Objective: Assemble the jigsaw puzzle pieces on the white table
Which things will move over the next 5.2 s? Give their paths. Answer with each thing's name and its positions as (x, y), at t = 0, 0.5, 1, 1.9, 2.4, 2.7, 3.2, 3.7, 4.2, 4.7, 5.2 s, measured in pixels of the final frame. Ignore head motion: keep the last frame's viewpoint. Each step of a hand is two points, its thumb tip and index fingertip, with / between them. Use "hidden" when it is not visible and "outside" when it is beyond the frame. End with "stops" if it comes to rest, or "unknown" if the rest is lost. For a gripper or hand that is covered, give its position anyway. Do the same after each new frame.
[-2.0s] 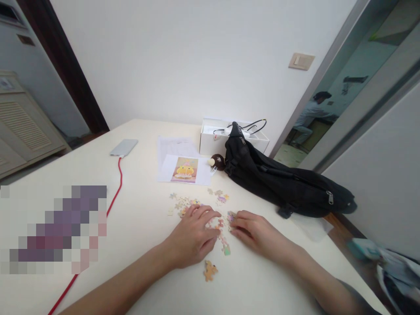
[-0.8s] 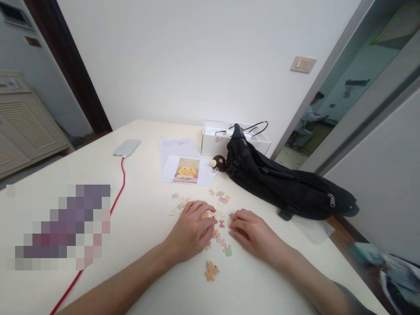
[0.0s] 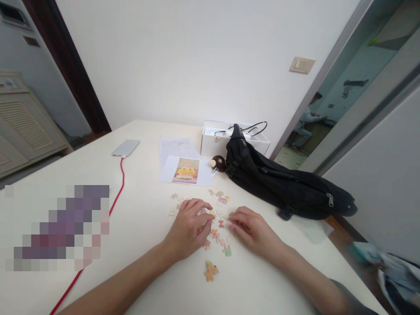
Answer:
pale cream puzzle piece: hidden hidden (231, 219) (229, 218) (233, 213) (230, 212) (225, 214) (224, 214) (224, 214) hidden hidden
left hand: (209, 219)/(215, 220) (209, 219)/(215, 221) (208, 218)/(213, 220) (208, 218)/(213, 220) (209, 219)/(214, 221) (208, 219)/(214, 221) (210, 221)/(217, 222) (209, 218)/(214, 212) (201, 208)/(207, 205) (200, 205)/(204, 203) (182, 190)/(187, 187)
right hand: (230, 226)/(228, 226) (231, 226)/(231, 226) (233, 220)/(233, 225) (233, 218)/(233, 223) (236, 210)/(235, 216) (234, 211)/(233, 216) (233, 217)/(227, 217) (234, 216)/(230, 216) (222, 206)/(220, 209) (223, 200)/(223, 208) (231, 203)/(224, 203)

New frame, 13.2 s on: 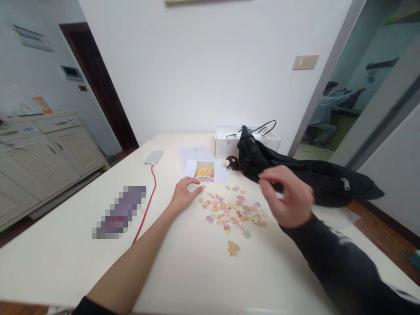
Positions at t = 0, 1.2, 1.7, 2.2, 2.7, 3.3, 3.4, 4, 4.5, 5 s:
yellow puzzle piece with black dot: (233, 249) (236, 203) (233, 237) stops
left hand: (201, 186)/(199, 185) (225, 210)/(226, 205) (217, 207)/(219, 204) (205, 201)/(204, 195) (200, 206)/(201, 193) (192, 189)/(198, 187) (192, 190)/(198, 190) (199, 191)/(201, 190) (197, 190)/(204, 187) (199, 194)/(209, 192)

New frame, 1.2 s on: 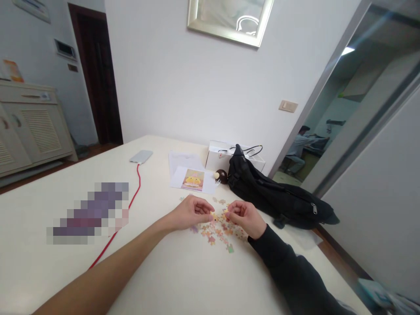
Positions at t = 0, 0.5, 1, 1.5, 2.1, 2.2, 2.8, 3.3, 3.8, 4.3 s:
yellow puzzle piece with black dot: (224, 214) (216, 249) stops
left hand: (215, 219)/(214, 215) (205, 216)/(207, 213) (192, 209)/(192, 202) (187, 213)/(188, 200) (181, 194)/(186, 194) (180, 196)/(186, 197) (187, 198)/(189, 197) (186, 197)/(193, 195) (188, 200)/(198, 200) (191, 205)/(202, 201)
right hand: (222, 216)/(227, 215) (221, 229)/(215, 230) (215, 221)/(209, 222) (197, 221)/(192, 225) (200, 208)/(193, 205) (198, 208)/(190, 201) (199, 205)/(192, 204) (205, 203)/(198, 197) (214, 205)/(202, 192) (216, 207)/(204, 197)

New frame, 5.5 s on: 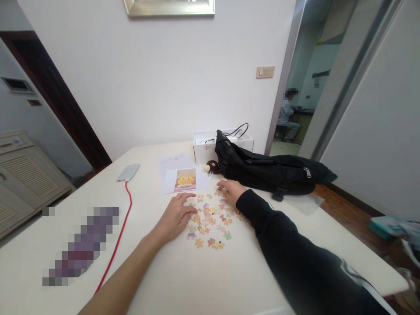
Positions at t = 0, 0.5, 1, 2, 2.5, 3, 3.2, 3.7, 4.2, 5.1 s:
left hand: (189, 209)/(198, 212) (196, 211)/(205, 202) (199, 216)/(207, 210) (196, 219)/(209, 212) (197, 222)/(213, 216) (201, 224)/(216, 216) (206, 232)/(223, 225) (202, 227)/(218, 221) (202, 225)/(216, 220) (203, 223)/(214, 219)
right hand: (230, 192)/(217, 186) (233, 190)/(218, 186) (234, 197)/(219, 195) (228, 206)/(214, 204) (237, 201)/(224, 202) (243, 201)/(231, 205) (241, 205)/(230, 210) (244, 202)/(236, 207) (249, 202)/(244, 208) (242, 204)/(239, 207)

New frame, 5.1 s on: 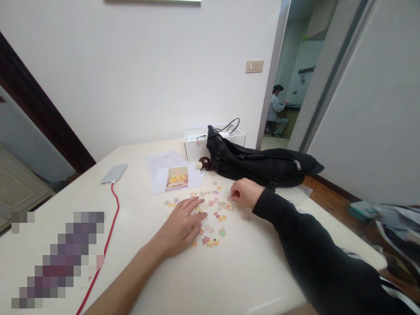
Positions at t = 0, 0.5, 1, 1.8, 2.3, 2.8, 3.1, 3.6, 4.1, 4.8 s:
left hand: (197, 222)/(208, 216) (197, 221)/(207, 216) (197, 221)/(207, 216) (191, 214)/(199, 209) (177, 199)/(177, 195) (189, 221)/(185, 194) (187, 218)/(183, 193) (186, 217)/(185, 195) (183, 220)/(184, 194) (173, 197)/(176, 190)
right hand: (235, 200)/(233, 203) (243, 203)/(242, 203) (234, 207)/(231, 205) (238, 209)/(236, 210) (221, 208)/(219, 209) (210, 208)/(205, 194) (202, 210)/(198, 204) (194, 234)/(184, 228) (198, 229)/(192, 224) (220, 192)/(215, 184)

